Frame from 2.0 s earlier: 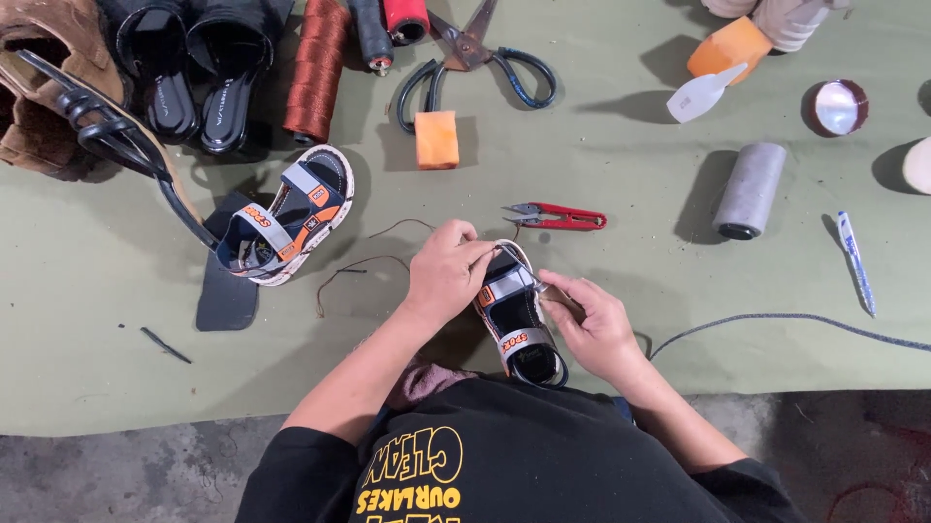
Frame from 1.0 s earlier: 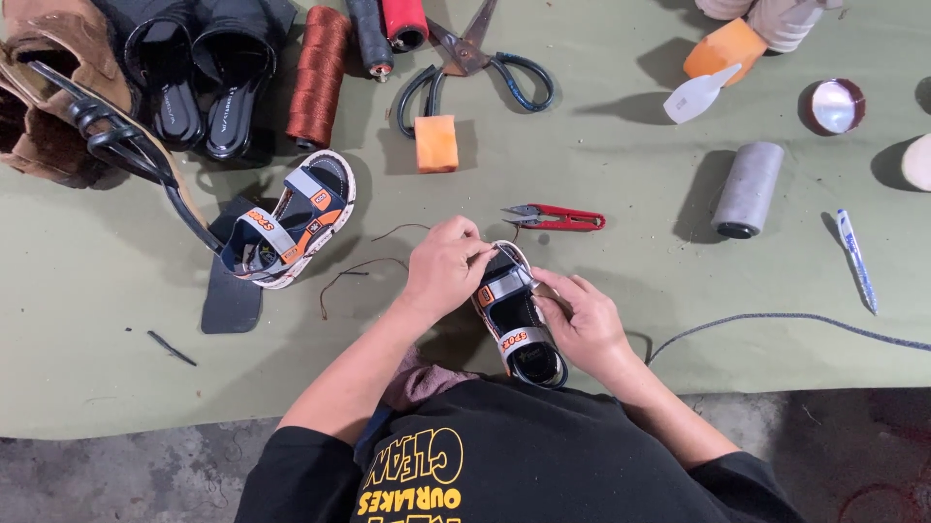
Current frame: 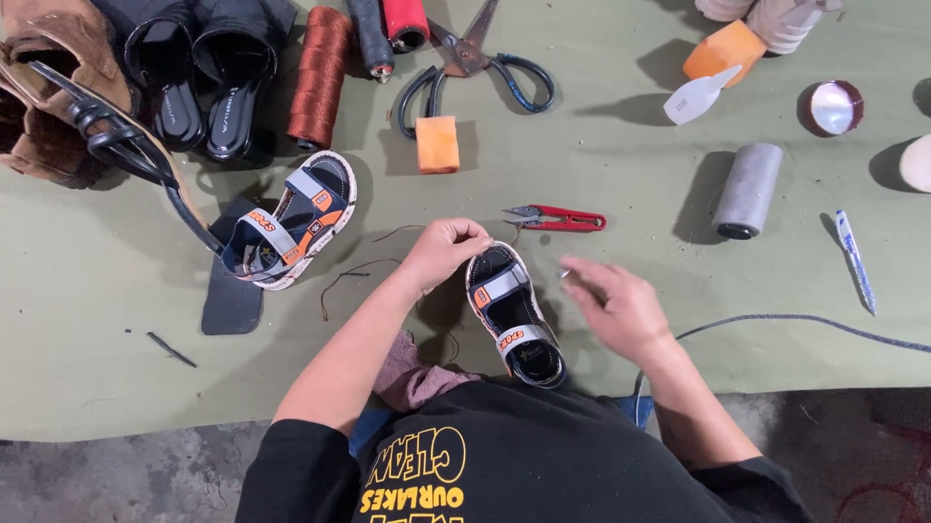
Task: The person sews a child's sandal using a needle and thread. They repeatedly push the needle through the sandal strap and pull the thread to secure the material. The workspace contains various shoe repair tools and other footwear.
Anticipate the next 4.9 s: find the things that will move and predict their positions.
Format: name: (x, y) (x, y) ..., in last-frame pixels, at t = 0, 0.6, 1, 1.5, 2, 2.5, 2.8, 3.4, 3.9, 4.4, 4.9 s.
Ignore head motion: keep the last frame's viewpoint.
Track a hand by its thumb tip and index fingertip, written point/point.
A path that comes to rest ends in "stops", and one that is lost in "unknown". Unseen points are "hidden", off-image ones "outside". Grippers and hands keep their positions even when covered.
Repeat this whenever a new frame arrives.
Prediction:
wooden-handled stitching awl: (575, 280) (608, 270) stops
length of brown sewing thread: (407, 228) (481, 243) (486, 248) (493, 242) (510, 237) (515, 237) (527, 235) (485, 204) (532, 210) (483, 236) (497, 227)
left hand: (487, 242)/(488, 244) (485, 237)/(488, 241) (476, 248)/(488, 240) (477, 248)/(488, 239) (493, 250)/(500, 241) (500, 249)/(507, 247) (497, 236)/(501, 233) (495, 163)/(493, 168) (493, 200)/(497, 188) (474, 236)/(480, 231) (478, 226)/(480, 227)
right hand: (571, 291)/(566, 265) (493, 264)/(499, 262) (495, 259)/(500, 260) (510, 239)/(509, 222) (558, 221)/(554, 209) (559, 230)/(556, 223) (595, 262)/(583, 250) (517, 251)/(521, 230) (601, 225)/(582, 237) (556, 273)/(559, 277) (591, 241)/(584, 254)

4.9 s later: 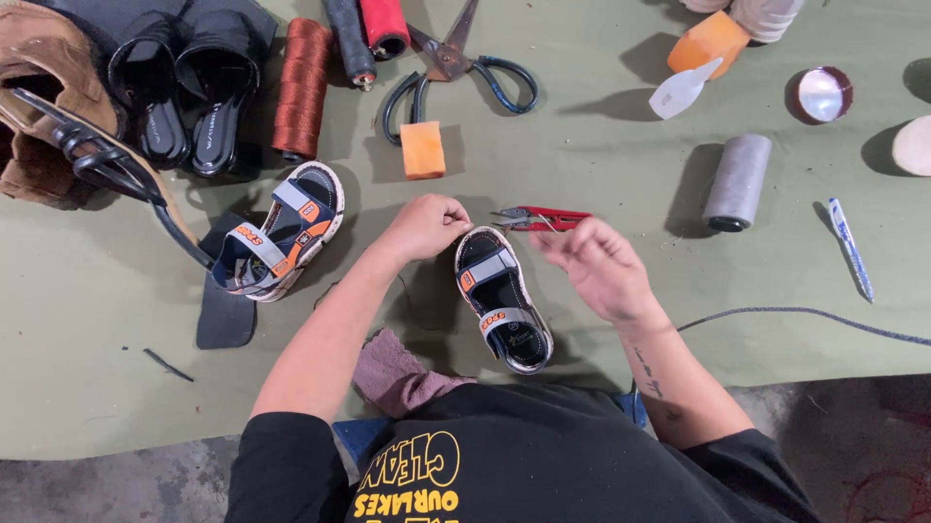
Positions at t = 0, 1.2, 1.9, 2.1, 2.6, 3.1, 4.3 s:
length of brown sewing thread: (486, 230) (454, 207) (419, 196) (419, 196) (502, 240) (474, 239) (445, 198)
left hand: (468, 229)/(470, 230) (443, 179)/(435, 163) (476, 265)/(475, 238) (468, 265)/(471, 242) (473, 267)/(478, 247) (468, 239)/(472, 239) (433, 220)/(434, 209)
right hand: (578, 241)/(572, 254) (563, 282)/(575, 242) (510, 268)/(517, 225) (502, 280)/(509, 254) (547, 232)/(533, 249) (516, 251)/(505, 270) (522, 306)/(529, 316)

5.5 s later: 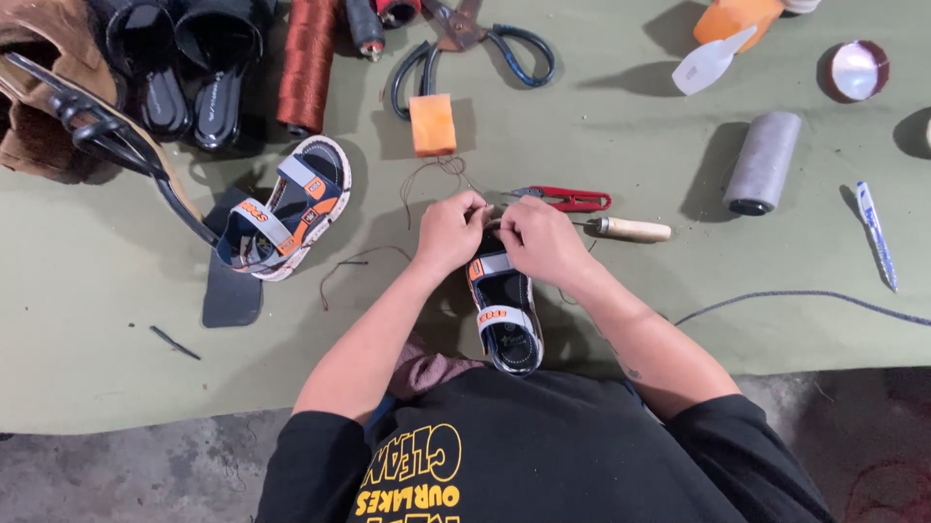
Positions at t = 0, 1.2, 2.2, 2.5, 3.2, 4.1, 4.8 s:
wooden-handled stitching awl: (623, 228) (597, 267) (528, 279) (519, 280) (504, 267) stops
length of brown sewing thread: (463, 182) (433, 179) stops
left hand: (487, 213)/(490, 213) (489, 253)/(487, 228) (470, 226)/(464, 228) (469, 231)/(466, 229) (470, 238)/(468, 230) stops
right hand: (508, 230)/(514, 237) (591, 280)/(598, 268) (531, 286)/(520, 266) (521, 286)/(512, 254) (514, 280)/(496, 256) stops

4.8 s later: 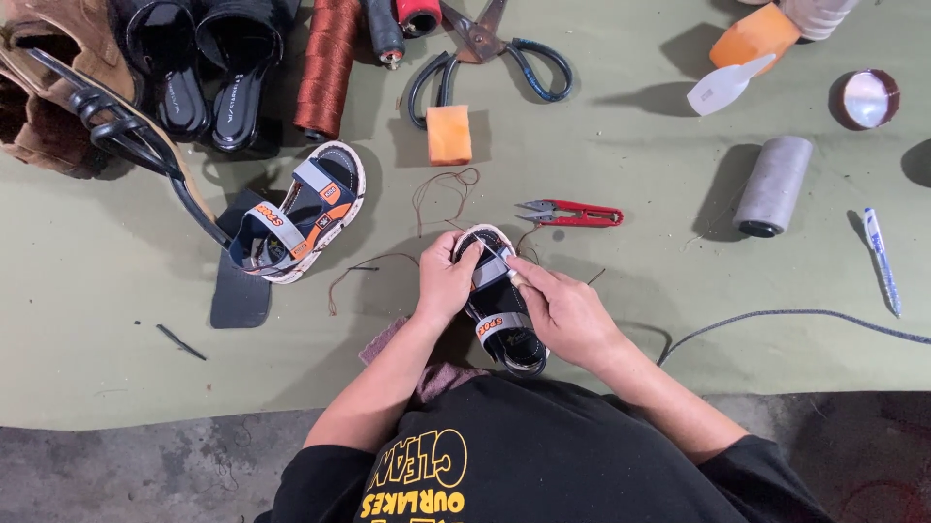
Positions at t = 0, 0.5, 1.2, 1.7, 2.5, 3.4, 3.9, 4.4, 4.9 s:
left hand: (478, 247)/(477, 240) (476, 246)/(475, 240) (473, 250)/(470, 242) (473, 256)/(470, 251) (474, 262)/(470, 259) (455, 227)/(457, 228) (482, 221)/(478, 225) (476, 224)/(474, 228) (473, 263)/(458, 250)

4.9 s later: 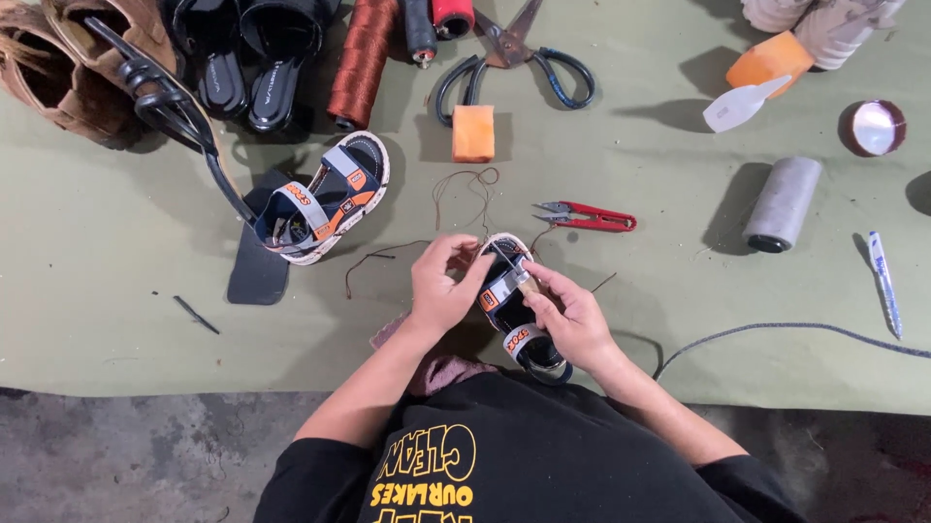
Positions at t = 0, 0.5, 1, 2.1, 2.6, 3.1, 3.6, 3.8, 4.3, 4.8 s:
wooden-handled stitching awl: (528, 285) (530, 286) (528, 288) (531, 297) (535, 296) (542, 306) (559, 318) (563, 314) (559, 304) (560, 299)
left hand: (490, 256)/(476, 242) (488, 248)/(487, 238) (486, 250)/(482, 242) (488, 256)/(490, 252) (487, 258)/(487, 255) (487, 257)/(487, 252) (485, 256)/(487, 249) (487, 257)/(488, 249) (504, 247)/(506, 248) (503, 248)/(504, 251)
right hand: (533, 295)/(526, 266) (536, 296)/(529, 267) (534, 296)/(527, 267) (533, 310)/(529, 279) (531, 310)/(529, 277) (539, 317)/(532, 288) (563, 318)/(548, 294) (571, 309)/(549, 289) (563, 310)/(554, 281) (554, 306)/(551, 274)

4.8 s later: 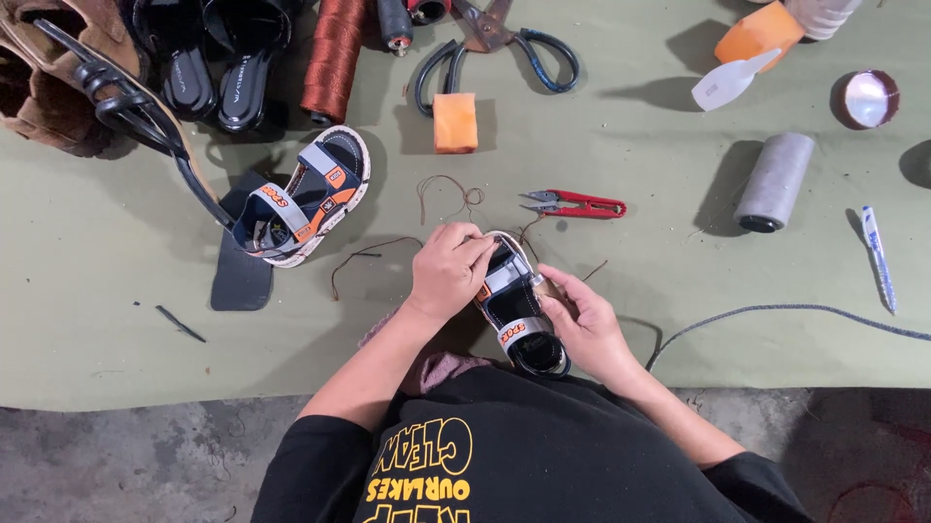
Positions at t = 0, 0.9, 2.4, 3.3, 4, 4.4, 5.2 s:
wooden-handled stitching awl: (548, 292) (582, 276) hidden hidden (616, 254) stops
length of brown sewing thread: (460, 196) (459, 193) (485, 192) (529, 179) (513, 211) (476, 195) (417, 238)
left hand: (489, 242)/(489, 245) (493, 237)/(495, 239) (505, 235)/(504, 236) (530, 181)/(527, 167) (508, 220)/(503, 226) (497, 216)/(498, 217) (446, 105)/(459, 132)
right hand: (542, 299)/(538, 267) (577, 290)/(573, 261) (518, 229)/(510, 237) (512, 220)/(511, 220) (616, 219)/(620, 200) (527, 252)/(529, 238) (510, 274)/(515, 278)

